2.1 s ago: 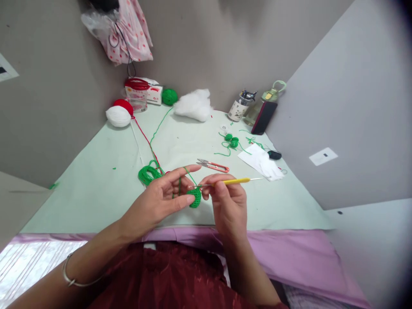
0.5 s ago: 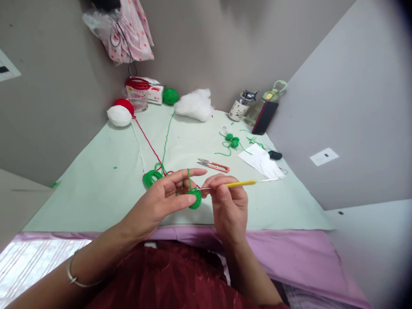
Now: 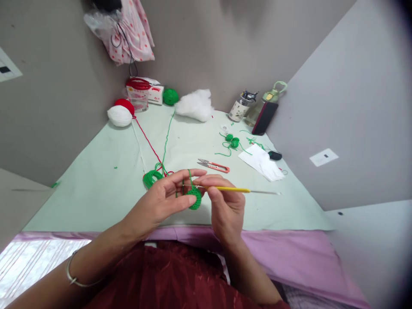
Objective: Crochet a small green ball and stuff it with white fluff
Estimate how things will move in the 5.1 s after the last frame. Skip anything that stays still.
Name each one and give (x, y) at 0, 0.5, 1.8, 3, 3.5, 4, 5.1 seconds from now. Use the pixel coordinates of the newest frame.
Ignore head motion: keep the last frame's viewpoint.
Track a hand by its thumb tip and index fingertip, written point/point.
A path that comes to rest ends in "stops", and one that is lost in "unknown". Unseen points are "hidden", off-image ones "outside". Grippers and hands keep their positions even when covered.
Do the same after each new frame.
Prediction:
small green crochet ball: (194, 198) (191, 201) (195, 153) (185, 141) (195, 135) (219, 128) (191, 140)
yellow crochet hook: (233, 190) (227, 226) (236, 134) (185, 136) stops
loose green yarn bundle: (153, 179) (153, 179) (153, 179) (153, 179) (153, 179) (117, 99) (139, 117)
left hand: (198, 194)/(205, 173) (198, 188)/(203, 171) (205, 141)/(198, 141) (187, 138)/(182, 136) (175, 120)/(173, 125) (164, 111)/(162, 107) (189, 143)/(192, 141)
right hand: (210, 185)/(204, 185) (204, 198)/(197, 193) (219, 118)/(211, 122) (188, 135)/(187, 137) (204, 131)/(204, 133) (226, 124)/(229, 127) (215, 134)/(218, 139)

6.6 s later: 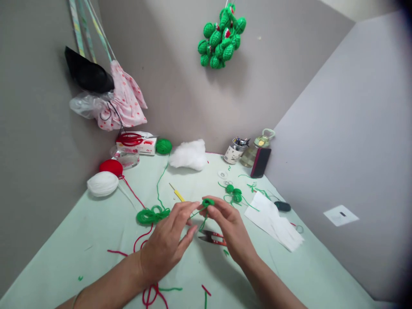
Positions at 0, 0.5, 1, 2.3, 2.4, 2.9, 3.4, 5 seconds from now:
small green crochet ball: (208, 203) (296, 183) (266, 163) (267, 175) (267, 175) (189, 204) (187, 197) (216, 174)
loose green yarn bundle: (153, 215) (210, 218) (226, 226) (147, 192) (158, 197) (174, 199) (180, 205) (136, 199)
left hand: (192, 224)/(202, 210) (172, 207)/(177, 213) (224, 236)/(216, 226) (153, 185)/(133, 199) (159, 186)/(139, 202) (175, 183)/(157, 206) (182, 198)/(183, 200) (137, 176)/(141, 165)
right hand: (206, 204)/(201, 202) (293, 182)/(287, 182) (265, 159)/(259, 165) unknown

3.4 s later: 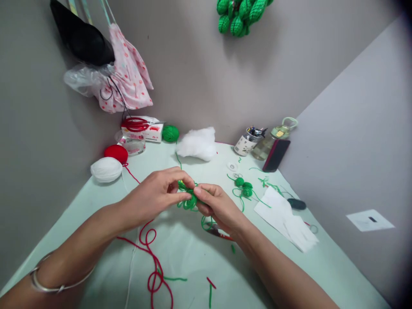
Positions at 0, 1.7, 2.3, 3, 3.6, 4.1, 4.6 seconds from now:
small green crochet ball: (196, 191) (229, 166) hidden hidden hidden hidden hidden
loose green yarn bundle: (187, 197) (136, 190) stops
large wad of white fluff: (197, 144) (197, 144) (200, 141) (201, 133) (189, 160) (201, 146) (201, 146)
small tuft of white fluff: hidden hidden hidden hidden (191, 121) (169, 117) (194, 133)
left hand: (190, 191)/(191, 193) (141, 164)/(146, 152) (203, 141)/(197, 125) (204, 124)/(200, 128) (194, 119)/(190, 122) (178, 122)/(174, 119) (199, 132)/(196, 129)
right hand: (193, 186)/(202, 204) (221, 155)/(211, 152) (186, 169)/(185, 167) unknown

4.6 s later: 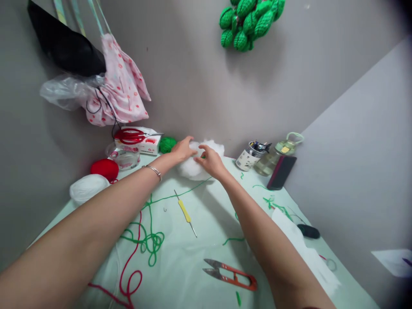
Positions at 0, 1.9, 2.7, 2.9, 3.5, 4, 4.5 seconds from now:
small green crochet ball: hidden hidden outside outside outside (210, 281) (205, 278)
small tuft of white fluff: (192, 147) (178, 140) (188, 192) (211, 259) (192, 265) (170, 251) (177, 266)
left hand: (198, 146)/(195, 142) (180, 130)/(181, 135) (197, 186)/(200, 191) (231, 263)/(226, 267) (209, 273)/(207, 251) (183, 238)/(184, 239) (195, 256)/(192, 245)

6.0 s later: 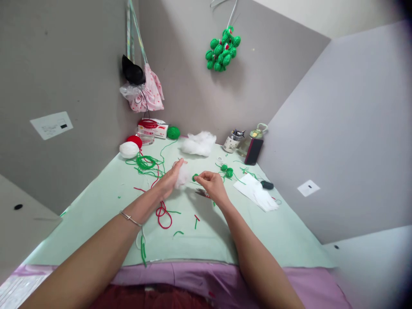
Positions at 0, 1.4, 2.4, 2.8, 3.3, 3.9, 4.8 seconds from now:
small tuft of white fluff: (183, 176) (190, 186) (189, 184) (190, 182) (198, 177) (196, 185) (196, 183)
left hand: (184, 159)/(189, 166) (195, 178)/(193, 176) (193, 171)/(194, 171) (192, 171)/(192, 170) (195, 166)/(200, 176) (194, 171)/(195, 171) (195, 168)/(194, 175)
right hand: (195, 176)/(199, 184) (197, 181)/(197, 186) (207, 170)/(209, 175) (195, 183)/(197, 185) (204, 183)/(205, 183) (199, 177)/(202, 182) (200, 183)/(202, 184)

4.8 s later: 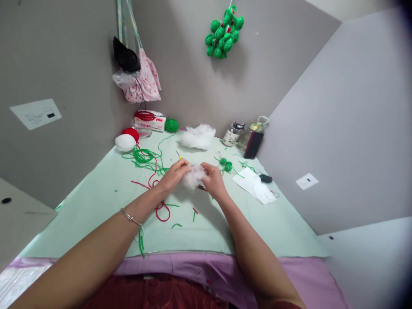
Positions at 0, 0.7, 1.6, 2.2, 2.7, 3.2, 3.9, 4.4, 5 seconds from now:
small tuft of white fluff: (194, 176) (187, 179) (192, 178) (191, 181) (194, 181) (188, 184) (189, 182) (187, 177) (183, 182)
left hand: (193, 161)/(192, 168) (190, 165)/(188, 164) (192, 165)/(192, 166) (192, 167)/(192, 165) (195, 169)/(195, 169) (190, 167)/(189, 164) (190, 166)/(189, 164) (190, 165)/(190, 166) (187, 167)/(186, 164)
right hand: (198, 177)/(200, 177) (190, 172)/(193, 178) (198, 173)/(197, 176) (194, 172)/(195, 176) (196, 170)/(201, 175) (191, 177)/(194, 179) (193, 178)/(192, 178) (195, 174)/(199, 178) (183, 177)/(186, 178)

